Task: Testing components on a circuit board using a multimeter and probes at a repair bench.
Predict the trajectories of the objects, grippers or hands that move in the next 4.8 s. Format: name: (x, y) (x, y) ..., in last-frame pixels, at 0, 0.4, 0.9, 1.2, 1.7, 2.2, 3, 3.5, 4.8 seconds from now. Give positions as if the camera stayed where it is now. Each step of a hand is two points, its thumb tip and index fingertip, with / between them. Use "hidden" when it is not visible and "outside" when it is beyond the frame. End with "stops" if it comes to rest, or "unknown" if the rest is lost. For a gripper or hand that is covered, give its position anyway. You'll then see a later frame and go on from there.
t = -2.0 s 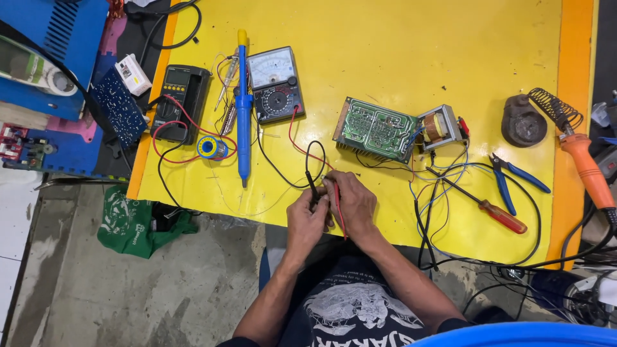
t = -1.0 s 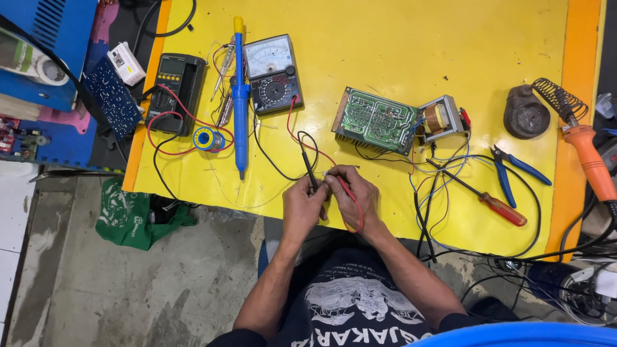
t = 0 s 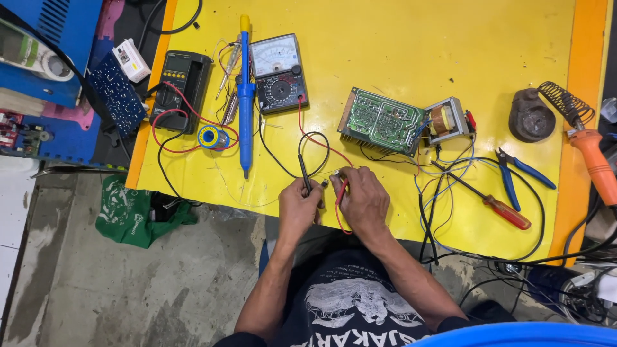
black multimeter probe: (305, 173) (302, 173) (300, 170) (307, 174) (308, 175) (307, 171) (301, 174) (306, 185) (293, 180)
red multimeter probe: (341, 192) (333, 196) (344, 194) (348, 191) (350, 188) (354, 186) (349, 193) (357, 198) (351, 202)
left hand: (320, 188)/(322, 190) (316, 186)/(319, 189) (316, 186)/(320, 186) (318, 183)/(324, 187) (319, 183)/(326, 188) (322, 184)/(326, 185) (315, 183)/(319, 188) (319, 192)/(323, 197) (304, 188)/(315, 188)
right hand: (333, 178)/(342, 176) (322, 188)/(323, 180) (323, 187)/(325, 177) (326, 181)/(328, 178) (330, 179)/(328, 181) (334, 177)/(332, 177) (338, 180)/(337, 175) (343, 186)/(347, 182) (338, 188)/(337, 180)

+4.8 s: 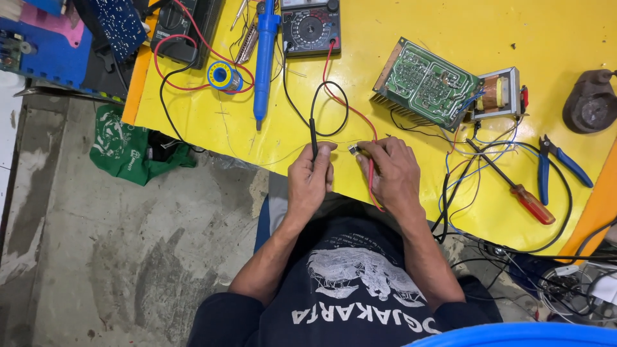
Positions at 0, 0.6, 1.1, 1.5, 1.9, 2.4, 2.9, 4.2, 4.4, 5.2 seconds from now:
black multimeter probe: (313, 139) (332, 137) (320, 149) (325, 154) (337, 154) stops
red multimeter probe: (371, 172) (366, 171) (377, 172) (387, 169) (381, 171) stops
left hand: (324, 150)/(336, 151) (340, 158)/(351, 150) (343, 162)/(342, 149) (343, 157)/(345, 149) (350, 158)/(353, 152) (349, 154)/(353, 151) stops
right hand: (360, 155)/(360, 146) (356, 153)/(358, 146) (367, 150)/(366, 146) (372, 159)/(376, 148) (364, 163)/(367, 157) stops

